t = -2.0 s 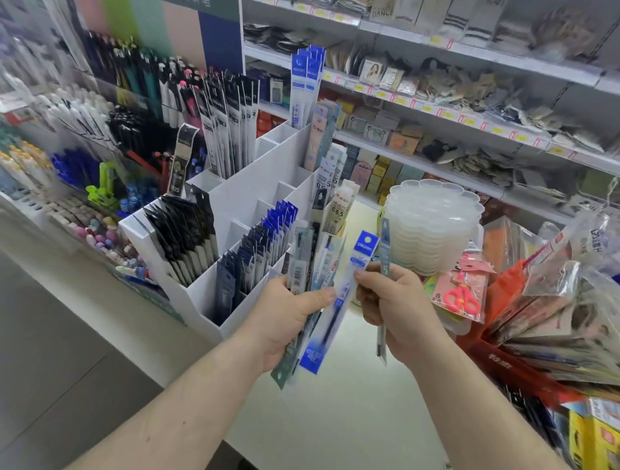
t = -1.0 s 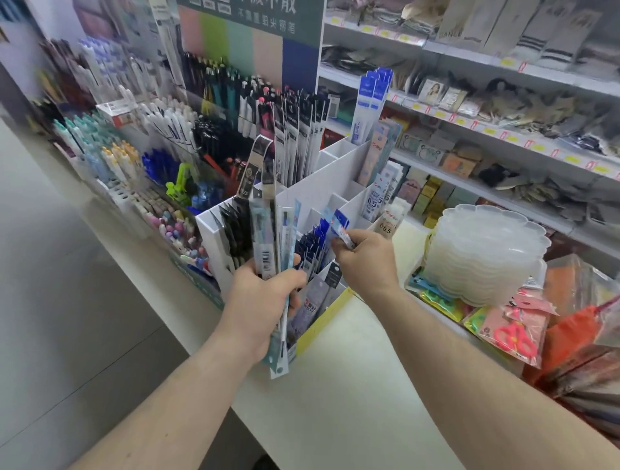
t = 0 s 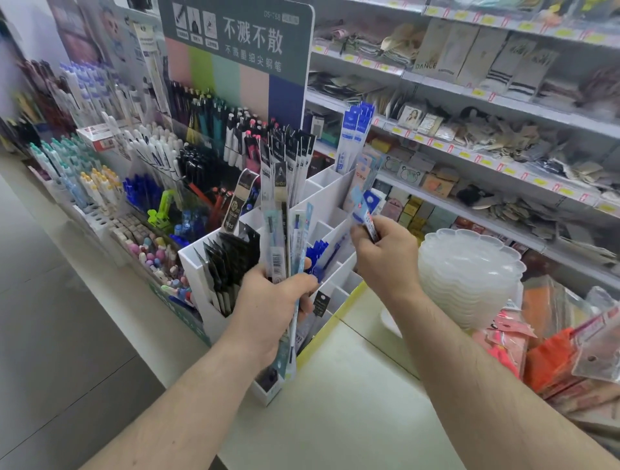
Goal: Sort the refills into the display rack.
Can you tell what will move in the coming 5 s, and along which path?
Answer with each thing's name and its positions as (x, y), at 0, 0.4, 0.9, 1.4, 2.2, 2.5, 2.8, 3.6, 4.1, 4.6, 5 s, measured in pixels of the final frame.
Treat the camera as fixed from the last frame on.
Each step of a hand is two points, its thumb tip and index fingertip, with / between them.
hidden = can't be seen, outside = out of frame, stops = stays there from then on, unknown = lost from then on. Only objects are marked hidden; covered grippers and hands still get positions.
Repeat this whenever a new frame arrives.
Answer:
bunch of assorted refill packs: (285, 271) (308, 224) (303, 215) (300, 219) (342, 269) (352, 296) (345, 297) (356, 307) (320, 266) (311, 242) (305, 236)
blue and white refill pack: (351, 231) (392, 154) (353, 134) (345, 137) (340, 139) stops
teal refill pack: (367, 219) (425, 137) (362, 137) (337, 135) (407, 253) (429, 273) (427, 309) (409, 312) (433, 281) (403, 186) (380, 173)
teal refill pack: hidden hidden hidden hidden (360, 265) (387, 287) (381, 287) (397, 300) (426, 274) (400, 181) (376, 169)
navy and white refill pack: hidden hidden hidden hidden hidden hidden hidden hidden (333, 244) (320, 218) (315, 215)
black and gold refill pack: hidden hidden hidden hidden (335, 229) (352, 251) (345, 255) (360, 274) (319, 235) (302, 209) (300, 204)
left hand: (317, 277)/(311, 265) (336, 229)/(335, 216) (329, 223)/(328, 211) (327, 225)/(325, 213) (376, 270)/(382, 262) (382, 309)/(390, 283) (374, 311)/(368, 291) (385, 323)/(388, 307) (347, 276)/(351, 269) (341, 247)/(341, 239) (334, 240)/(335, 232)
right hand: (355, 226)/(364, 247) (407, 149)/(403, 173) (364, 140)/(367, 156) (344, 145)/(347, 161) (379, 224)/(366, 240) (386, 269)/(398, 276) (445, 270)/(391, 279) (423, 275)/(383, 298) (431, 268)/(425, 279) (393, 189)/(393, 193) (373, 177)/(371, 188)

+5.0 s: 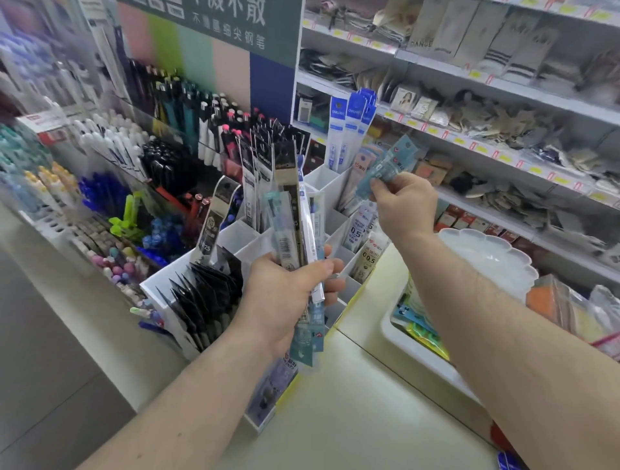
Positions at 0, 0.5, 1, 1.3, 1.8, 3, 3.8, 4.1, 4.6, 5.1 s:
bunch of assorted refill packs: (298, 257) (304, 265) (324, 290) (351, 327) (347, 359) (219, 373) (244, 365) (267, 361) (340, 376) (319, 395)
teal refill pack: (382, 173) (360, 181) stops
teal refill pack: (378, 169) (356, 178) stops
navy and white refill pack: (310, 231) (315, 236) (334, 260) (368, 295) (422, 332) (314, 308) (288, 329) hidden hidden hidden
teal refill pack: hidden hidden (340, 310) (372, 359) (402, 390) (333, 357) (291, 332) (328, 365) (427, 367) (418, 357)
black and gold refill pack: (291, 218) (298, 222) (317, 245) (355, 283) (354, 323) (226, 325) (253, 317) (277, 312) (383, 328) (407, 317)
green refill pack: hidden hidden (312, 305) (338, 345) (340, 373) (214, 397) (239, 385) (263, 378) (326, 396) (314, 404)
left hand: (333, 261)/(334, 251) (338, 266)/(338, 255) (357, 295)/(362, 284) (382, 343)/(389, 327) (383, 361)/(389, 348) (256, 366)/(254, 364) (277, 355)/(277, 353) (302, 353)/(302, 351) (357, 374)/(371, 362) (365, 366)/(363, 371)
right hand: (374, 178)/(371, 190) (346, 191)/(350, 196) (364, 196)/(359, 213) (356, 290)/(343, 305) (413, 324)/(399, 328) (303, 317)/(310, 339) (278, 334)/(284, 353) (294, 327)/(298, 345) (396, 306)/(399, 317) (417, 285)/(423, 291)

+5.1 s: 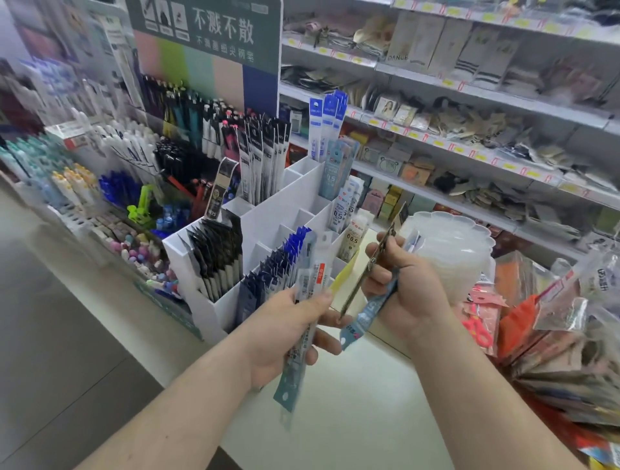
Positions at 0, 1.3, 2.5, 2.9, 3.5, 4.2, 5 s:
bunch of assorted refill packs: (304, 318) (156, 284) (315, 296) (344, 314) (331, 328) (334, 364) (286, 346)
teal refill pack: (382, 291) (305, 117) (372, 303) (408, 319) (377, 306) (415, 381) (383, 386)
black and gold refill pack: (373, 262) (243, 157) (218, 187) stops
green refill pack: (300, 325) (154, 296) (311, 308) (342, 317) (330, 333) (374, 371) (375, 326)
left hand: (338, 293)/(338, 301) (200, 266)/(178, 272) (347, 300)/(350, 284) (356, 302)/(373, 293) (344, 330)/(358, 323) (355, 340)/(366, 349) (313, 338)/(310, 334)
right hand: (380, 237)/(382, 238) (265, 125)/(262, 142) (318, 278)/(321, 280) (377, 286)/(375, 282) (330, 313)/(352, 314) (382, 332)/(394, 352) (369, 323)/(383, 330)

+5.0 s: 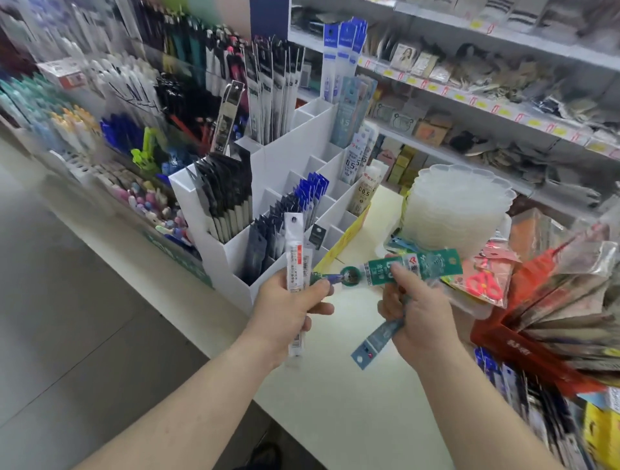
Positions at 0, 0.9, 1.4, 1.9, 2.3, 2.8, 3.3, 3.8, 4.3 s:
bunch of assorted refill packs: (296, 289) (266, 254) (278, 266) (315, 280) (341, 256) (378, 272) (375, 282) (369, 288) (355, 264)
teal refill pack: (392, 328) (298, 282) (349, 286) (423, 242) (473, 266) (448, 282) (427, 286) (414, 278) (445, 284)
green refill pack: (387, 269) (291, 275) hidden hidden hidden (287, 270) stops
left hand: (324, 282)/(320, 277) (274, 253)/(271, 273) (283, 248)/(322, 261) (323, 261)/(345, 272) (336, 267)/(368, 271) (352, 293)/(387, 314) (334, 321)/(394, 302) (354, 293)/(375, 293) (361, 278)/(368, 277)
right hand: (381, 269)/(395, 275) (288, 279)/(290, 295) (333, 251)/(332, 256) (407, 197)/(413, 206) (524, 209)/(499, 232) (393, 255)/(404, 256) (387, 259)/(407, 269) (404, 260)/(400, 253) (453, 241)/(420, 241)

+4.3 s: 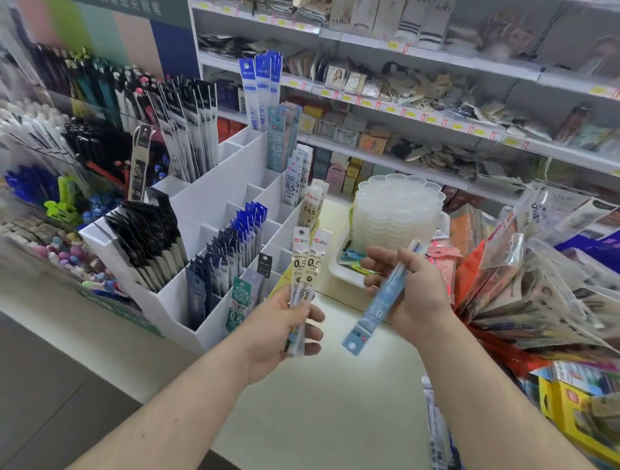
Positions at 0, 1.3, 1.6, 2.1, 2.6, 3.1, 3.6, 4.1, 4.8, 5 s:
bunch of assorted refill packs: (303, 289) (268, 164) (236, 156) (241, 164) (253, 170) (270, 177) (307, 218) (315, 207) stops
teal refill pack: (386, 297) (319, 207) (316, 123) (284, 137) (287, 137) (282, 140) stops
left hand: (311, 302)/(317, 299) (280, 181)/(283, 188) (244, 169)/(253, 174) (247, 175)/(256, 171) (258, 175)/(270, 175) (275, 182)/(288, 183) (314, 223)/(325, 221) (311, 239)/(304, 219) (331, 280)/(329, 259) (375, 330)/(377, 309)
right hand: (393, 250)/(362, 254) (326, 219)/(328, 226) (304, 142)/(302, 151) (278, 152)/(281, 162) (273, 161)/(282, 158) (280, 147)/(285, 155) (307, 198)/(312, 207) (317, 200)/(320, 211) (328, 239)/(324, 242) (387, 306)/(382, 310)

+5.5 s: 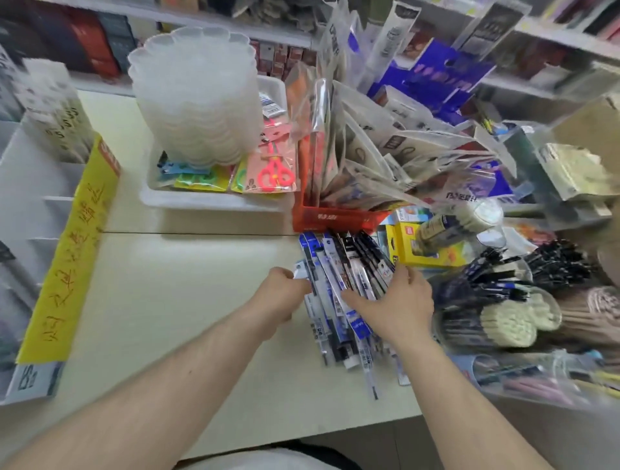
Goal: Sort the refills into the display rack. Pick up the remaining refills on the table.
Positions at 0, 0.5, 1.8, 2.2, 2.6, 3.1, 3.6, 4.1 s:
pile of refill packs: (349, 296) (344, 304) (195, 309) (182, 306) stops
bunch of black refill packs: hidden hidden (271, 270) (253, 257) (318, 241) (320, 268) (190, 275) (108, 279)
left hand: (307, 283)/(297, 281) (319, 288)/(310, 284) (173, 282)/(146, 248) (261, 244)/(243, 234) (341, 269)/(330, 241) (341, 292)/(329, 261) (216, 256)/(211, 234) (121, 256)/(150, 237)
right hand: (345, 289)/(397, 265) (324, 291)/(381, 269) (266, 290)/(269, 274) (249, 277)/(247, 246) (282, 273)/(263, 275) unknown

